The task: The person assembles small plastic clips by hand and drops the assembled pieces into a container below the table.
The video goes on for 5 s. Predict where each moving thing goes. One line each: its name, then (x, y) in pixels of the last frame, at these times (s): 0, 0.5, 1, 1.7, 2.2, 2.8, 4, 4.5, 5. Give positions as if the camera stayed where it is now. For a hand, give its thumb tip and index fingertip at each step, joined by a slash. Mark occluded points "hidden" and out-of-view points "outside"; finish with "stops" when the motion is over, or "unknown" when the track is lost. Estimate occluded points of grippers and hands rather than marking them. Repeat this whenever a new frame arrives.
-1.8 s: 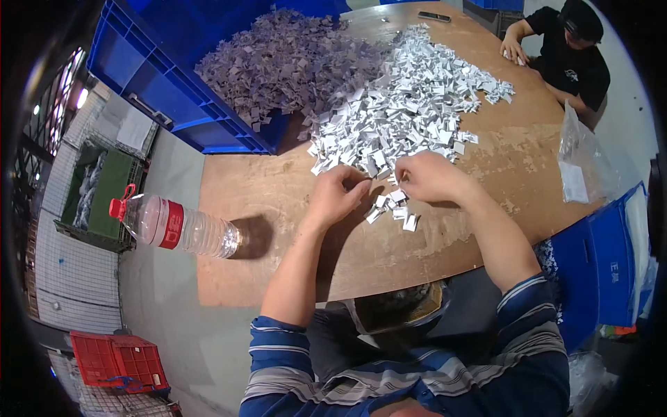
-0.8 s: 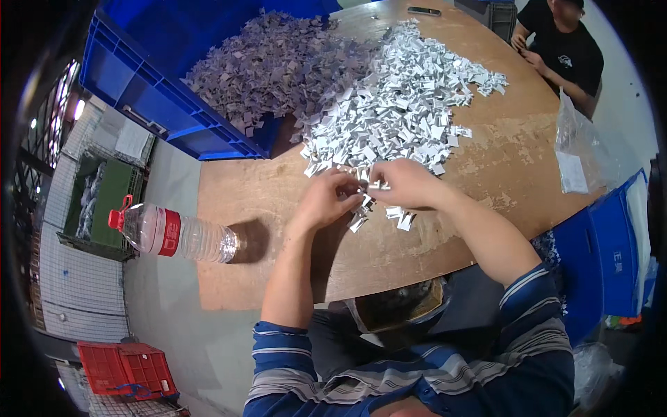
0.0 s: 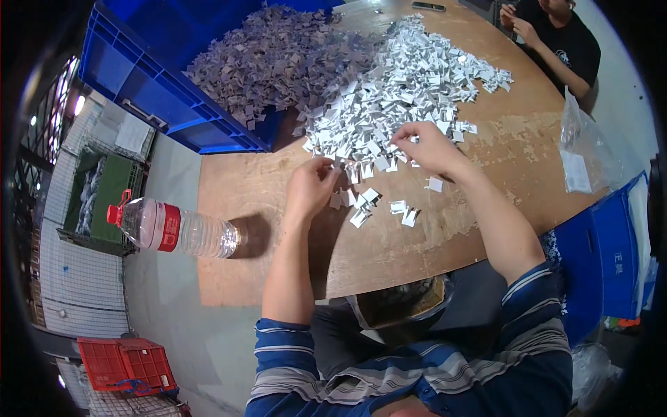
handful of small white plastic clips: (402, 179) (410, 185) (391, 174) (414, 153) (395, 170) (391, 170) (386, 181) (391, 174) (395, 156)
left hand: (339, 176)/(333, 161) (356, 188)/(354, 178) (367, 184)/(365, 177) (331, 180)/(327, 180) (371, 190)/(369, 180) (371, 179)/(368, 171) (368, 186)/(367, 180) (372, 175)/(370, 159) (369, 187)/(367, 164)
right hand: (400, 152)/(396, 153) (406, 189)/(393, 185) (380, 184)/(374, 175) (397, 142)/(391, 146) (399, 175)/(397, 166) (384, 181)/(382, 179) (383, 193)/(384, 182) (373, 165)/(365, 166) (394, 160)/(388, 151)

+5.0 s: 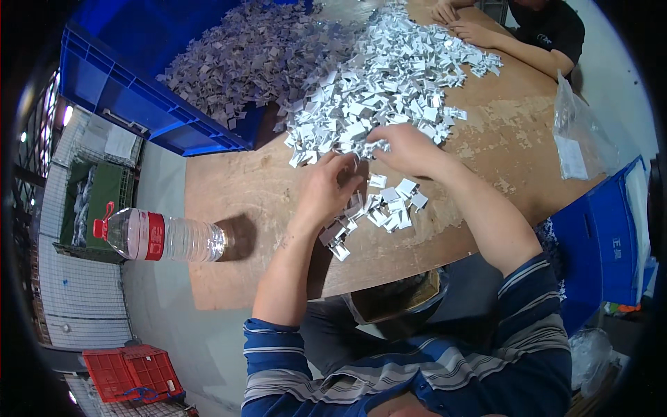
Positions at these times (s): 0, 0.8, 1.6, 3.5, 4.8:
handful of small white plastic clips: (381, 146) (391, 155) (372, 171) (364, 171) (380, 165)
left hand: (355, 179)/(353, 155) (328, 164)/(328, 157) (343, 178)/(342, 174) (342, 176)/(344, 168) (343, 159)/(342, 149)
right hand: (381, 150)/(374, 141) (370, 141)/(374, 151) (369, 184)/(370, 174) (363, 181)/(360, 169) (358, 152)/(357, 152)

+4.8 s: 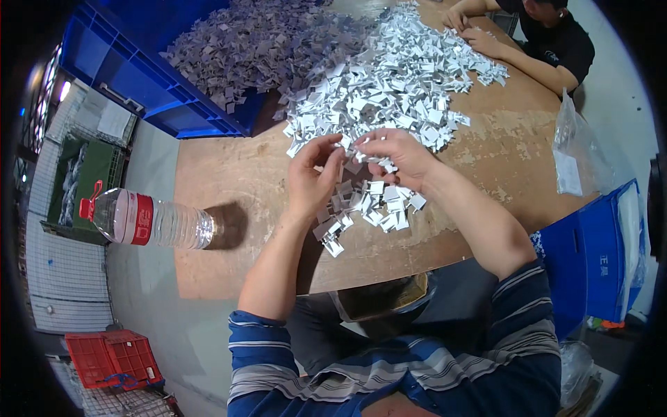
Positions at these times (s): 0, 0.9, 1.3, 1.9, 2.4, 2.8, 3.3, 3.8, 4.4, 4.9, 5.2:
handful of small white plastic clips: (381, 163) (364, 151) (388, 139) (385, 147) (380, 163) (385, 161) (373, 151) (379, 144) (364, 174) (376, 152) (395, 146)
left hand: (344, 154)/(344, 143) (347, 174)/(344, 162) (353, 180)/(358, 162) (355, 169)/(355, 163) (353, 172)/(353, 167) (358, 162)/(355, 153) (353, 171)/(352, 163) (337, 181)/(337, 178) (353, 188)/(345, 184) (354, 177)/(348, 174) (336, 155)/(332, 147)
right hand: (360, 147)/(359, 148) (357, 164)/(355, 159) (370, 125)/(366, 124) (373, 154)/(371, 150) (377, 167)/(372, 156) (370, 157)/(368, 155) (357, 162)/(362, 157) (368, 157)/(364, 157) (365, 183)/(362, 179) (369, 165)/(367, 167) (377, 136)/(372, 134)

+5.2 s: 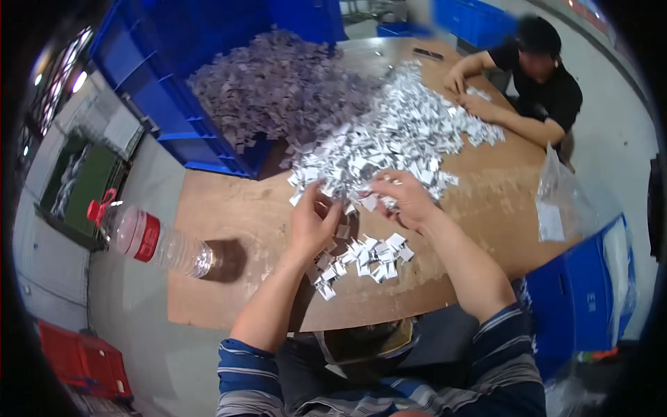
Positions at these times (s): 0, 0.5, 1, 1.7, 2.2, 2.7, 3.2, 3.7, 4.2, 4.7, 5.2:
handful of small white plastic clips: (388, 200) (386, 179) (371, 189) (351, 201) (372, 196) (372, 198) (370, 196) (364, 198) (367, 201) (377, 198) (363, 220)
left hand: (334, 205)/(331, 197) (353, 218)/(354, 198) (345, 221)/(345, 203) (338, 214)/(332, 211) (341, 208)/(340, 202) (342, 207)/(341, 200) (347, 214)/(344, 211) (344, 212)/(339, 213) (340, 215)/(337, 211) (323, 203)/(319, 204) (335, 227)/(331, 226)
right hand: (373, 190)/(368, 188) (376, 185)/(374, 182) (376, 199)/(374, 194) (352, 211)/(352, 199) (358, 206)/(361, 199) (366, 208)/(363, 200) (360, 203)/(359, 196) (356, 201)/(363, 187) (360, 200)/(360, 190) (364, 208)/(358, 204) (366, 226)/(361, 217)

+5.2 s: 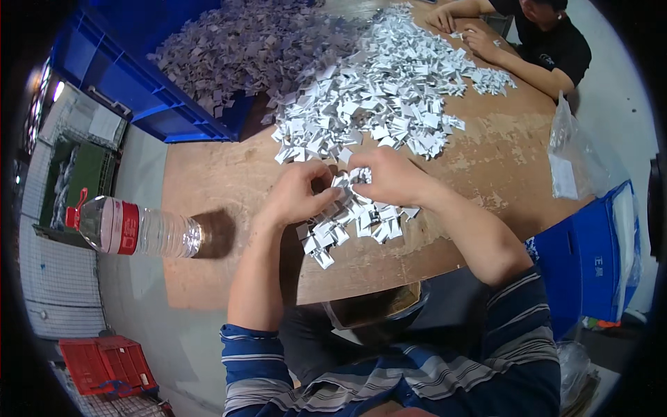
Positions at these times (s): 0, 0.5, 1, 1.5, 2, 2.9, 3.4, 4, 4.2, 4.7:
handful of small white plastic clips: (360, 176) (361, 157) (357, 152) (388, 133) (389, 137) hidden hidden hidden hidden hidden
left hand: (329, 186)/(325, 185) (336, 176)/(336, 161) (344, 177)/(341, 176) (360, 182)/(360, 174) (345, 174)/(344, 174) (384, 208)/(388, 200) (355, 170)/(360, 171) (355, 175)/(354, 168) (361, 181)/(359, 162) (362, 185)/(360, 164)
right hand: (364, 182)/(357, 172) (351, 166)/(345, 153) (351, 161)/(346, 150) (374, 122)/(374, 111) (374, 135)/(370, 124) (571, 234)/(573, 232) (387, 139)/(402, 100) (430, 102)/(434, 84) (433, 127)/(429, 109) (387, 167)/(381, 160)

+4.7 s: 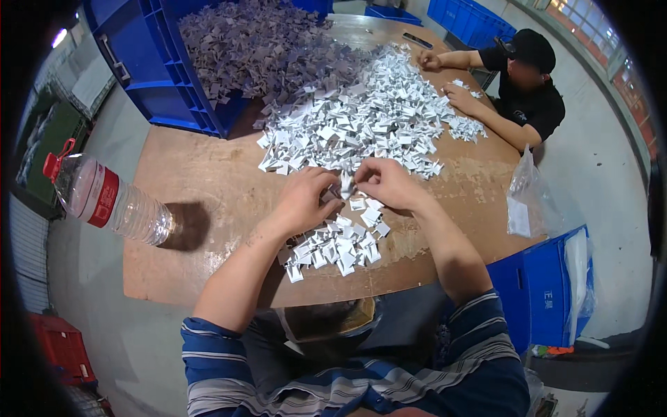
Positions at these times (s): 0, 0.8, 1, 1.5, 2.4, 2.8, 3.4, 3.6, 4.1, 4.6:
small pile of flat white plastic pieces: (336, 244) (336, 244) (336, 244) (336, 244) (336, 244) (336, 244) (336, 244) (335, 237) (341, 257) (330, 258)
left hand: (336, 203)/(337, 184) (342, 195)/(337, 183) (337, 196)/(335, 189) (345, 206)/(349, 201) (347, 218)/(361, 202) (338, 203)/(345, 187) (287, 199)/(291, 179) (288, 252)/(282, 209) (326, 296)/(312, 252) (332, 222)/(332, 188)
right hand: (361, 190)/(356, 183) (348, 178)/(346, 177) (344, 172)/(344, 170) (381, 154)/(376, 157) (398, 137)/(402, 149) (350, 182)/(355, 182) (395, 194)/(388, 185) (404, 226)/(399, 214) (363, 261)/(361, 257) (350, 197)/(358, 199)

